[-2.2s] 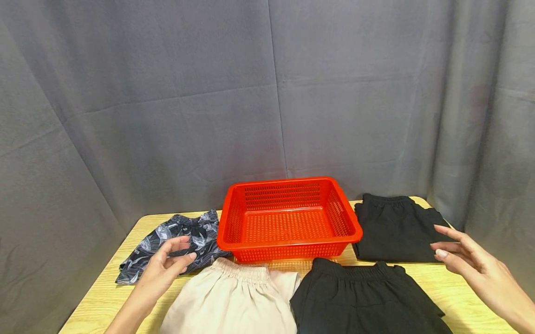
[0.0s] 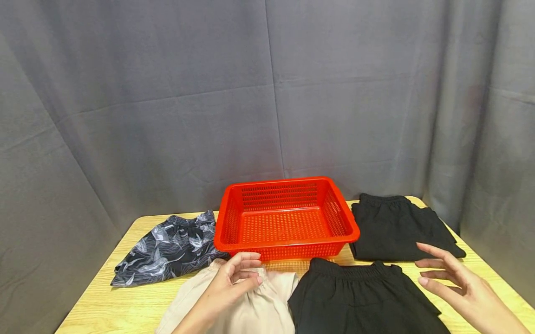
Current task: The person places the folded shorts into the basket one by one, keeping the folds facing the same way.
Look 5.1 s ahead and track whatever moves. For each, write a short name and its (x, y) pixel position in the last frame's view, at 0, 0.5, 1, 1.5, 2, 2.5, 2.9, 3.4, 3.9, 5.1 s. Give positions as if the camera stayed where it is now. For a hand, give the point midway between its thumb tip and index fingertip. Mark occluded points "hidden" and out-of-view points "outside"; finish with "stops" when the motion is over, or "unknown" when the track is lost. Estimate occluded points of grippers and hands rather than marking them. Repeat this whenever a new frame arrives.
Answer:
left hand: (263, 261) (278, 271) (287, 277) (295, 284) (299, 289) (305, 287) (310, 288) (315, 289) (318, 286) (325, 280)
right hand: (409, 256) (404, 260) (403, 261) (405, 263) (405, 267) (405, 272) (404, 276) (398, 278) (392, 279) (389, 279)

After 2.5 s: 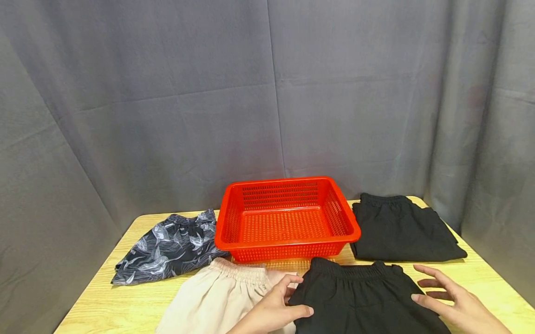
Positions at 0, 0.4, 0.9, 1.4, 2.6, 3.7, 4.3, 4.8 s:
left hand: (305, 287) (311, 287) (315, 289) (319, 286) (325, 280) stops
right hand: (406, 272) (405, 276) (399, 278) (393, 279) (390, 279) (387, 286) (389, 287) (392, 284)

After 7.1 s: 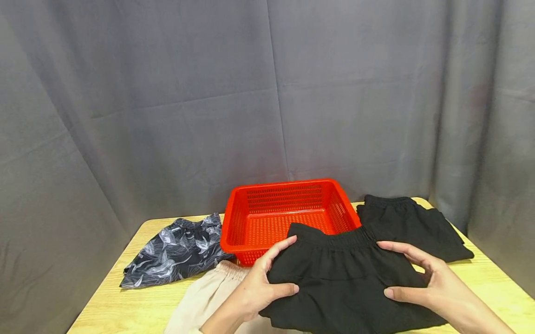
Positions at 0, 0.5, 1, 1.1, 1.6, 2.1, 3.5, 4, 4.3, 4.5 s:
folded black shorts: (344, 279) (333, 272) (325, 264) (324, 262) (320, 255) (315, 246) (309, 229) (307, 222) (304, 216) (302, 212)
left hand: (297, 256) (289, 249) (284, 243) (282, 242) (279, 235) (276, 230) (273, 215) (272, 209) (269, 204) (269, 201)
right hand: (378, 258) (366, 251) (359, 243) (357, 242) (353, 235) (348, 227) (341, 210) (339, 204) (335, 199) (335, 196)

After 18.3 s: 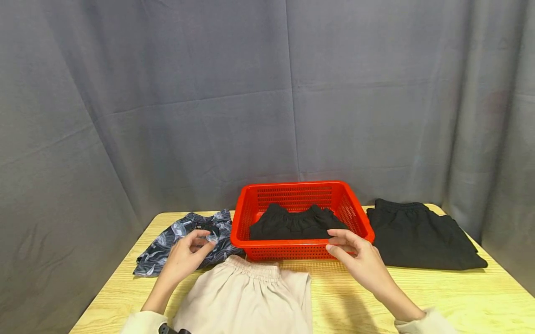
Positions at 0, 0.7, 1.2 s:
left hand: (218, 234) (213, 247) (212, 254)
right hand: (324, 236) (325, 246) (319, 262)

